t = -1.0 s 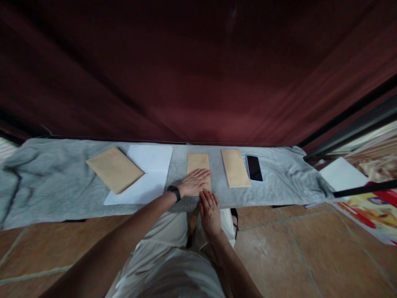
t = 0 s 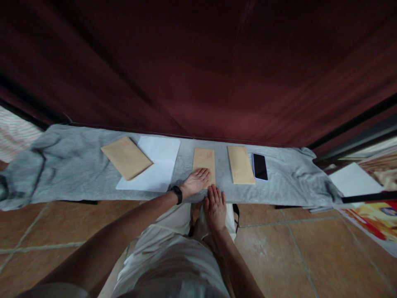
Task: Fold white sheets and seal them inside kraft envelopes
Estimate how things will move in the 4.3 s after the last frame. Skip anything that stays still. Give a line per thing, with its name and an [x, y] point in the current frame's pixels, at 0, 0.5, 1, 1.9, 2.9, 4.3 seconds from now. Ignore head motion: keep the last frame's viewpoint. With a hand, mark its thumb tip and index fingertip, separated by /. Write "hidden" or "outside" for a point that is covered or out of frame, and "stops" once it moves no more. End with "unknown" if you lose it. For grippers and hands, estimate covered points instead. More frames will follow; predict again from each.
kraft envelope: [204, 167] [204, 167] [205, 168] [208, 165] [216, 170] [229, 164]
left hand: [206, 182]/[210, 175] [195, 181]/[203, 174] [194, 186]/[190, 175] [208, 186]/[208, 179] [213, 193]/[212, 188] [214, 203]/[227, 197]
right hand: [208, 199]/[209, 187] [210, 199]/[211, 188] [211, 199]/[212, 187] [212, 189]/[209, 179] [227, 188]/[227, 191] [240, 187]/[240, 186]

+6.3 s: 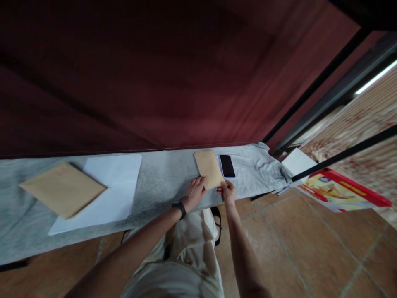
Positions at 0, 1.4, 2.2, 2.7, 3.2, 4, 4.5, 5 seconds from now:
left hand: [205, 190]/[208, 179] [203, 150]/[204, 147] [202, 156]/[203, 152] [206, 186]/[203, 172] [181, 196]/[182, 181] [82, 211]/[84, 203] [120, 224]/[119, 209] [125, 220]/[130, 207]
right hand: [222, 180]/[224, 181] [215, 185]/[211, 189] [222, 183]/[217, 185] [224, 181]/[221, 179] [221, 189]/[222, 184] [141, 198]/[135, 195] [136, 198]/[130, 197] [145, 191]/[142, 193]

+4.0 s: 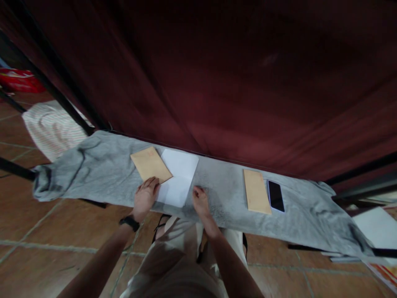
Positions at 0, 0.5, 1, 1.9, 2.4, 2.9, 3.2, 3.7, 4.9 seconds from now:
white paper sheet: [176, 176] [174, 176] [176, 176] [218, 185] stops
left hand: [160, 186]/[160, 181] [179, 208]/[180, 195] [185, 207]/[189, 198] [220, 195]/[223, 185] [216, 185]/[218, 175] [213, 181]/[212, 171] [212, 181]/[212, 171] [213, 181]/[212, 171] [204, 212]/[212, 203]
right hand: [195, 193]/[191, 189] [191, 191]/[186, 188] [199, 188]/[196, 189] [228, 192]/[227, 185] [218, 185]/[220, 177] [225, 179]/[229, 173] [217, 174]/[218, 167] [223, 178]/[227, 171] [225, 216]/[228, 203]

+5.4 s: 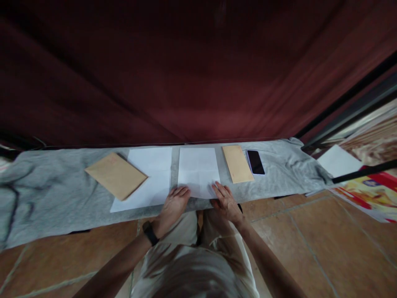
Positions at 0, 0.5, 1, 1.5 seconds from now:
white paper sheet: [198, 171] [195, 184] [194, 179] [195, 169]
left hand: [186, 198]/[192, 194] [175, 214]/[187, 201] [171, 192]/[178, 187] [175, 181]/[175, 184]
right hand: [215, 201]/[212, 187] [225, 205]/[214, 198] [218, 186]/[214, 182] [215, 173]/[213, 174]

